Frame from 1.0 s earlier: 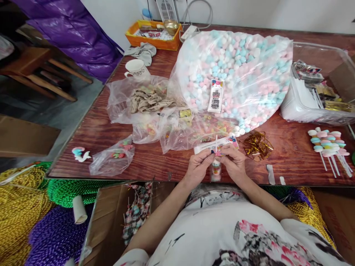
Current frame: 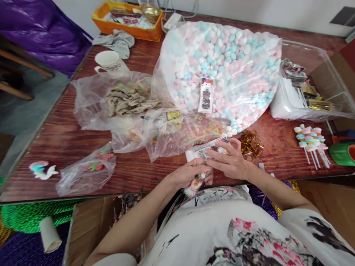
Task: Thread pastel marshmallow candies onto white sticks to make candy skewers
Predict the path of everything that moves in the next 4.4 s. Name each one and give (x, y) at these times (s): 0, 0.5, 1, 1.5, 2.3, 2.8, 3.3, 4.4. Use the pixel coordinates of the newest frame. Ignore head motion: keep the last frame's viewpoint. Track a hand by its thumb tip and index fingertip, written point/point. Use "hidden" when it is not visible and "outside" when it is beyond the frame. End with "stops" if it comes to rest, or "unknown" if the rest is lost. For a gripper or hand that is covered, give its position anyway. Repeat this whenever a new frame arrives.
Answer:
wrapped marshmallow skewer: (195, 185) (204, 168) (214, 176) (213, 170) (223, 167) (209, 164) (205, 164) (209, 167)
gold twist tie: hidden hidden hidden (257, 131) (236, 151) (218, 160) (216, 158) (212, 162)
left hand: (213, 168)/(207, 177) (212, 165)/(210, 171) (224, 174)/(223, 177) (223, 160)/(220, 161) (232, 155)/(230, 153) (214, 163)/(218, 164) (209, 158)/(212, 159) (214, 165)/(217, 168)
right hand: (216, 165)/(209, 168) (218, 162)/(213, 164) (222, 170)/(224, 173) (262, 130)/(259, 131) (239, 156)/(238, 155) (221, 160)/(220, 162) (223, 163)/(219, 159) (217, 167)/(220, 163)

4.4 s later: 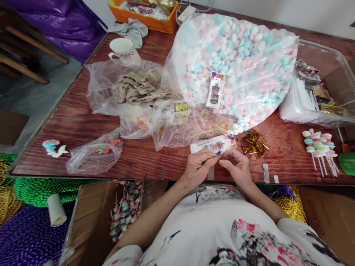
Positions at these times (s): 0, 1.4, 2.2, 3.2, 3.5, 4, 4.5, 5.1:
wrapped marshmallow skewer: (212, 161) (205, 182) (216, 172) hidden hidden hidden hidden hidden
pastel marshmallow skewer: hidden hidden hidden hidden hidden (322, 145) (304, 154) (316, 151)
gold twist tie: (215, 156) (213, 187) (209, 154) hidden hidden hidden hidden hidden
left hand: (217, 160)/(220, 162) (201, 189)/(202, 181) (215, 167)/(218, 157) (188, 172)/(188, 165) (221, 146)/(220, 146) (213, 147)/(218, 145) (215, 146)/(214, 144) (211, 146)/(211, 149)
right hand: (220, 161)/(223, 158) (216, 188)/(217, 190) (214, 159)/(212, 159) (218, 166)/(213, 166) (319, 154)/(318, 151) (330, 149)/(329, 148) (319, 149)/(318, 153) (346, 160)/(339, 161)

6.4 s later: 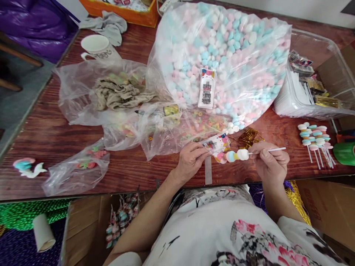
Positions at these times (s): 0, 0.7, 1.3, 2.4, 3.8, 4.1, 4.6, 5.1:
pastel marshmallow skewer: (233, 156) (223, 158) (224, 162) (218, 166) (215, 170) (215, 179) (212, 171) (216, 168)
printed clear candy wrapper: (215, 149) (210, 159) (212, 166) (212, 168) (211, 173) (210, 182) (209, 173) (207, 172)
left hand: (210, 154)/(209, 154) (216, 166)/(215, 156) (224, 176)/(217, 165) (220, 180)/(213, 174) (227, 186)/(216, 178) (222, 200)/(210, 188) (225, 184)/(215, 176) (219, 181)/(211, 179)
right hand: (261, 151)/(255, 154) (249, 160)/(243, 159) (248, 155)/(243, 158) (229, 156)/(229, 162) (223, 158)/(226, 166) (226, 169)/(227, 175) (220, 163)/(217, 161) (230, 158)/(227, 160)

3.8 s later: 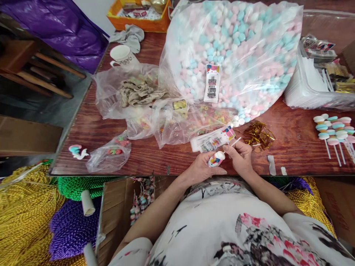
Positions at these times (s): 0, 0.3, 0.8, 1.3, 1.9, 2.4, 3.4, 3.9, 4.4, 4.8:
pastel marshmallow skewer: (217, 158) (217, 165) (214, 158) (218, 156) (214, 166) (214, 159) (210, 164) (209, 165) (204, 163) (202, 176)
printed clear candy wrapper: (214, 161) (212, 168) (212, 161) (210, 161) (211, 168) (211, 161) (209, 165) (208, 167) (204, 165) (203, 177)
left hand: (228, 173)/(219, 166) (222, 184)/(213, 175) (226, 172)/(218, 165) (221, 169)/(214, 167) (224, 183)/(216, 176) (223, 171)/(217, 164) (222, 170)/(215, 169) (218, 177)/(212, 174) (205, 170)/(202, 162) (200, 173)/(203, 175)
right hand: (225, 147)/(228, 155) (226, 156)/(228, 163) (220, 150)/(218, 148) (231, 146)/(228, 148) (226, 162)/(221, 164) (226, 150)/(223, 154) (213, 157)/(218, 164) (214, 161)/(214, 165) (215, 166)/(209, 167) (216, 182)/(205, 187)

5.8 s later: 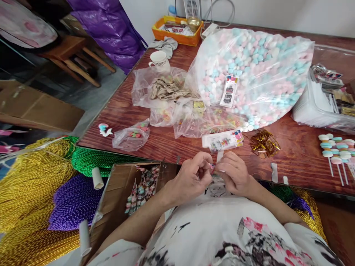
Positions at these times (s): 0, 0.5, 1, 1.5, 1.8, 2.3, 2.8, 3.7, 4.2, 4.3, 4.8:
pastel marshmallow skewer: (212, 169) (215, 162) (223, 148) (229, 164) (229, 162) (223, 161) (217, 163) (221, 161) (221, 160) (218, 158) (214, 157)
printed clear candy wrapper: (212, 170) (215, 163) (223, 148) (229, 164) (229, 163) (222, 162) (215, 165) (220, 162) (221, 161) (216, 160) (212, 158)
left hand: (209, 172)/(211, 166) (214, 171)/(215, 164) (224, 154)/(222, 148) (227, 153)/(223, 152) (228, 149)/(225, 149) (229, 150)/(227, 158) (227, 151)/(224, 158) (227, 158)/(220, 166) (228, 158)/(226, 163) (226, 153)/(225, 156) (222, 148)/(221, 152)
right hand: (218, 172)/(213, 175) (227, 154)/(227, 158) (228, 151)/(225, 148) (230, 149)/(227, 150) (229, 149)/(225, 146) (229, 147)/(226, 148) (231, 145)/(228, 138) (232, 158)/(225, 154) (239, 147)/(237, 147) (246, 137)/(244, 139) (256, 131)/(254, 134)

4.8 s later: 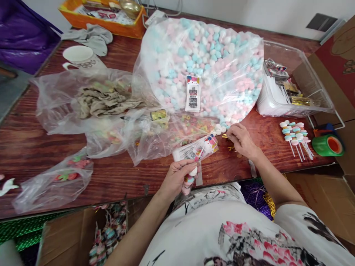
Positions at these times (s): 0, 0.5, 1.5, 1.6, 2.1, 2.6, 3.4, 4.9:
pastel marshmallow skewer: (190, 177) (199, 177) (199, 173) (197, 174) (200, 175) (202, 181) (196, 197) (209, 156)
printed clear candy wrapper: (189, 180) (198, 179) (198, 175) (196, 176) (200, 176) (201, 183) (194, 198) (209, 156)
gold twist tie: (225, 136) (209, 158) (195, 165) (194, 165) (202, 165) (208, 175) (211, 187) (215, 150)
left hand: (198, 165)/(198, 168) (206, 167)/(208, 168) (202, 167)/(203, 168) (201, 167)/(202, 170) (205, 167)/(205, 169) (210, 174)/(209, 180) (212, 203)/(208, 201) (212, 163)/(215, 154)
right hand: (229, 136)/(228, 139) (209, 154)/(208, 156) (203, 164)/(199, 166) (203, 164)/(198, 166) (208, 169)/(211, 169) (210, 178)/(210, 176) (215, 199)/(212, 200) (215, 153)/(218, 159)

